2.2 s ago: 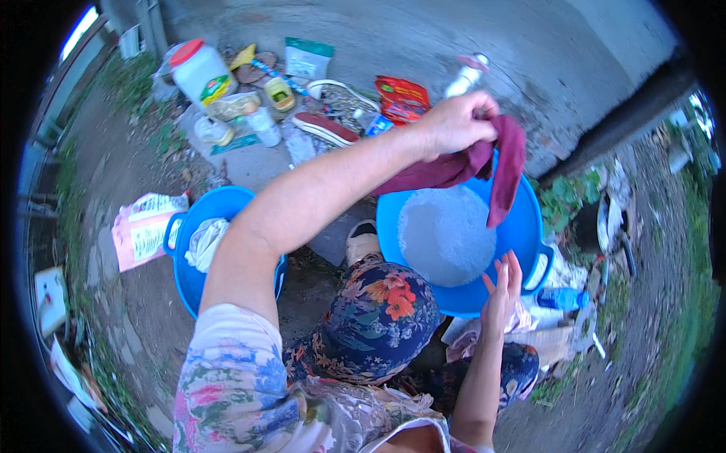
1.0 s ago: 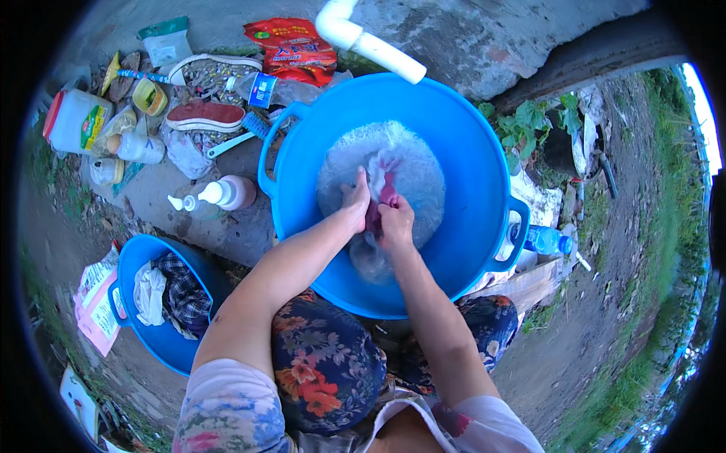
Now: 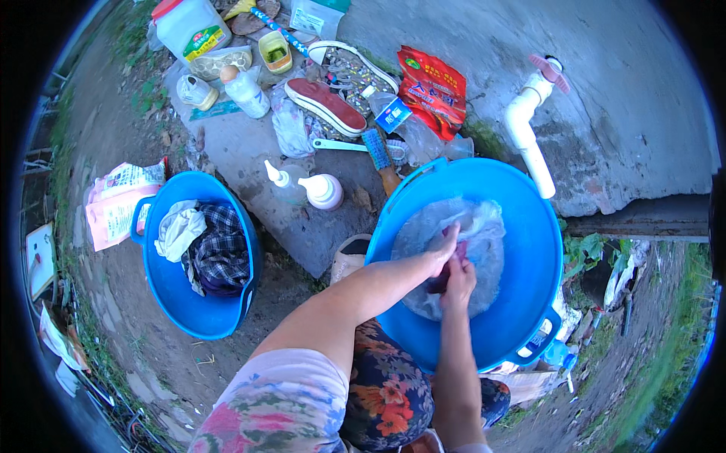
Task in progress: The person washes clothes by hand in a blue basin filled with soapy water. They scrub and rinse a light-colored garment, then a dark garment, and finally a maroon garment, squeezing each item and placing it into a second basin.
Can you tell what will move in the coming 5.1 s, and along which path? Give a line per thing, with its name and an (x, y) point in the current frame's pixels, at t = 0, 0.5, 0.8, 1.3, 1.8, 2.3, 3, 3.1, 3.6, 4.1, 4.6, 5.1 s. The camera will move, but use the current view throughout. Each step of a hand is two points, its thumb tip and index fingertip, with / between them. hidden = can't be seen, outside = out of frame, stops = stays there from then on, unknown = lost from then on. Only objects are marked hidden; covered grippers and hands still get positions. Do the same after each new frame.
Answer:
maroon garment: (449, 263) (445, 259) (508, 276) (476, 279) (440, 256) (454, 250) (477, 268) (467, 261) (499, 281) (462, 281) (456, 252) (449, 297)
left hand: (463, 227)/(458, 245) (464, 227)/(460, 230) (494, 294)/(495, 280) (496, 249)/(492, 252) (451, 227)/(451, 239) (460, 240)/(463, 248) (470, 260)/(468, 260) (462, 239)/(456, 245) (494, 299)/(505, 272) (483, 239)/(479, 257) (459, 243)/(464, 252) (467, 291)/(458, 273)
right hand: (461, 256)/(459, 262) (453, 258)/(456, 261) (534, 266)/(510, 247) (494, 258)/(477, 252) (444, 252)/(455, 257) (453, 254)/(458, 256) (496, 247)/(502, 247) (468, 252)/(474, 248) (530, 273)/(492, 252) (481, 263)/(464, 266) (448, 258)/(457, 260) (449, 282)/(461, 273)

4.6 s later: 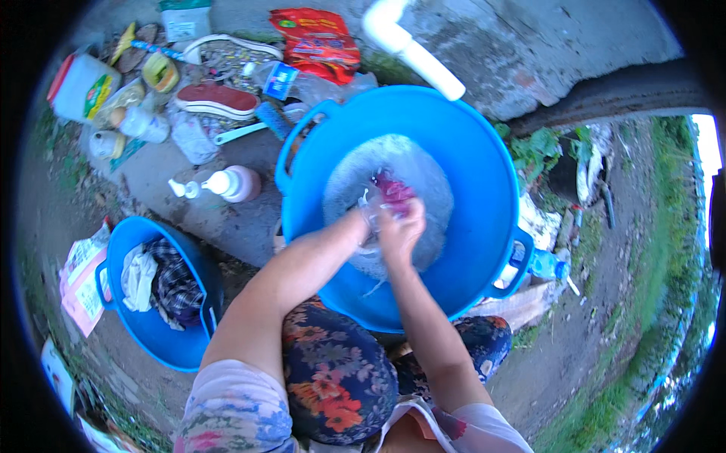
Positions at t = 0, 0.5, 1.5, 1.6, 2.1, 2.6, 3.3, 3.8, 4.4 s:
maroon garment: (394, 195) (406, 243) (411, 230) (410, 229) (407, 232) (399, 225) (424, 262) stops
light grey floral garment: (193, 136) (193, 136) (193, 136) (193, 136) (198, 120) (116, 52) hidden (510, 247) (401, 194)
patterned sneaker with red sole: (218, 102) (218, 102) (246, 69) (249, 49) stops
left hand: (395, 185)/(404, 192) (419, 230)/(404, 215) (241, 56)/(238, 61) (240, 29)/(239, 30) (195, 123)/(187, 118) unknown
right hand: (385, 204)/(395, 203) (403, 227)/(412, 214) (408, 241)/(423, 225) (408, 240)/(423, 224) (408, 238)/(422, 225) (405, 240)/(420, 219) (425, 227)/(428, 207) (546, 233)/(540, 229) (445, 222)/(459, 209)

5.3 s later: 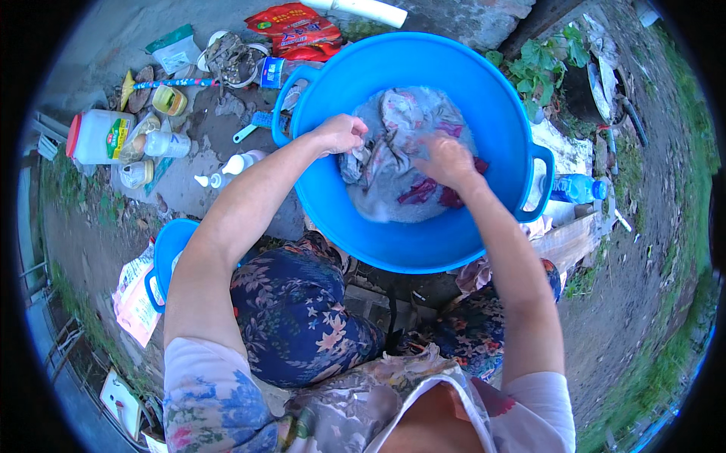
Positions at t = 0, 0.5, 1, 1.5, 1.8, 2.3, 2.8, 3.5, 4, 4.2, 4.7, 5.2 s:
maroon garment: (440, 190) (440, 190) (440, 190) (431, 200) (416, 201) (431, 194) (421, 189) (443, 177) (415, 187) (446, 184) (451, 181) (465, 175)
light grey floral garment: (399, 142) (402, 151) (406, 141) (395, 127) stops
left hand: (361, 144)/(365, 132) (346, 147)/(354, 142) (362, 107)/(361, 106) (407, 211)/(402, 198) (405, 166)/(388, 170) (413, 156)/(448, 177) (414, 156)/(430, 171) (453, 148)/(449, 153) (396, 154)/(420, 167) (441, 173)/(444, 172) (442, 177)/(446, 180) (487, 192)/(481, 163)
right hand: (417, 163)/(421, 149) (465, 168)/(461, 162) (462, 139)/(469, 143) (431, 186)/(439, 168) (418, 184)/(419, 175) (436, 170)/(441, 174) (422, 180)/(426, 179) (462, 147)/(441, 153) (406, 178)/(414, 173) (448, 156)/(461, 164) (464, 148)/(473, 154) (499, 148)/(464, 149)

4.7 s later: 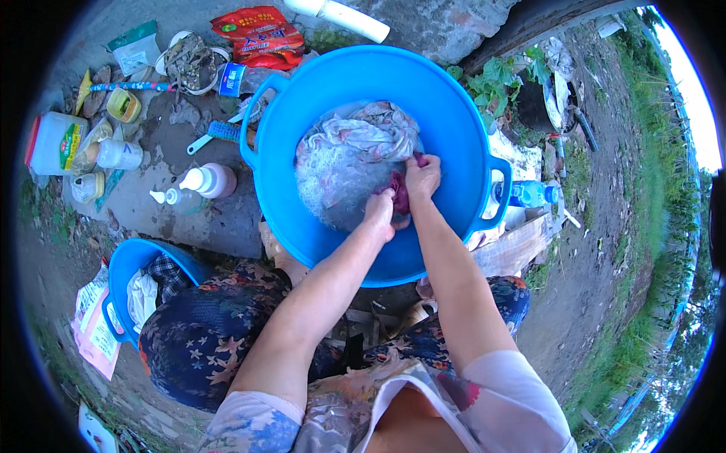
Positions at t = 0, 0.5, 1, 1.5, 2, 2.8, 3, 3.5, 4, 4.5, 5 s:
maroon garment: (400, 190) (422, 183) (404, 201) (356, 184) (357, 182) (408, 176) (394, 167) (372, 202) (402, 181) (418, 172) (419, 189)
left hand: (389, 186)/(392, 189) (440, 199)/(433, 172) (409, 154)/(406, 162) (349, 164)/(365, 171) (362, 166)/(372, 174) (425, 174)/(409, 154) (409, 153)/(395, 152) (341, 168)/(360, 179) (383, 130)/(384, 128) (434, 27)/(436, 38) (465, 131)/(453, 113)
right hand: (411, 157)/(419, 162) (448, 156)/(414, 159) (412, 162)/(392, 165) (360, 197)/(361, 191) (360, 189)/(367, 184) (421, 140)/(387, 154) (407, 150)/(386, 155) (364, 191)/(365, 180) (451, 169)/(445, 154) (526, 119)/(527, 121) (421, 171)/(425, 152)

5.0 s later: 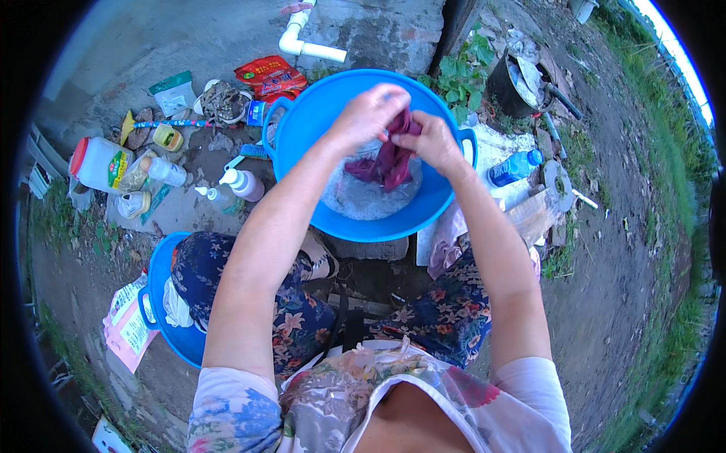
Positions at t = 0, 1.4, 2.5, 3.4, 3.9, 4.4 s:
maroon garment: (392, 153) (378, 137) (394, 170) (389, 180) (383, 194) (383, 194)
light grey floral garment: (363, 155) (363, 155) (363, 155) (363, 155) (363, 136) (351, 104)
left hand: (405, 96)/(404, 93) (355, 119)/(393, 132) (380, 178)/(388, 146) (392, 191)/(386, 174) (346, 163)/(346, 157) (298, 71)/(306, 70)
right hand: (392, 140)/(395, 129) (395, 91)/(394, 93) (392, 179)/(396, 180) (408, 176)/(407, 170) (387, 157)/(395, 149) (432, 64)/(436, 60)

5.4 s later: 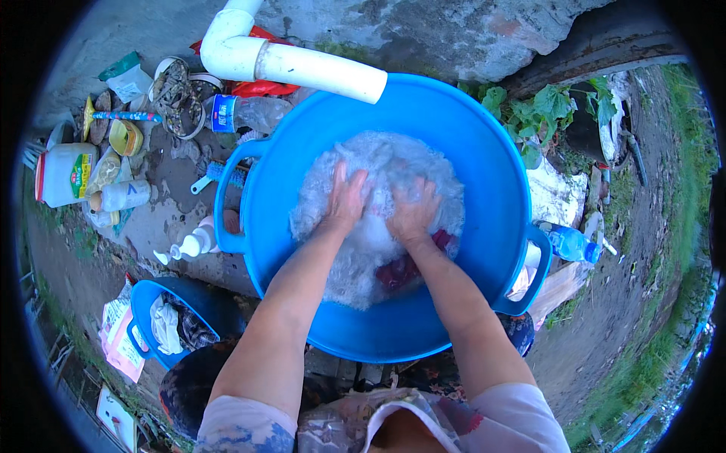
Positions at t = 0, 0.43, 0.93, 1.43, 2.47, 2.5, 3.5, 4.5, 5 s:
light grey floral garment: (380, 210) (392, 223) (375, 220) (376, 223) (398, 223) (404, 222) (379, 206) (371, 196) (374, 228)
left hand: (364, 187)/(364, 171) (384, 235)/(351, 180) (379, 251)/(357, 220) (367, 231)/(352, 205) (387, 191)/(380, 175) (394, 186)/(389, 168) (386, 219)/(381, 198) (380, 187)/(374, 186) (400, 232)/(401, 217)
right hand: (390, 211)/(393, 190) (409, 174)/(421, 168) (365, 189)/(377, 181) (353, 229)/(362, 215) (418, 177)/(416, 170) (420, 180)/(417, 174) (393, 219)/(396, 196) (385, 199)/(391, 199) (390, 229)/(395, 220)

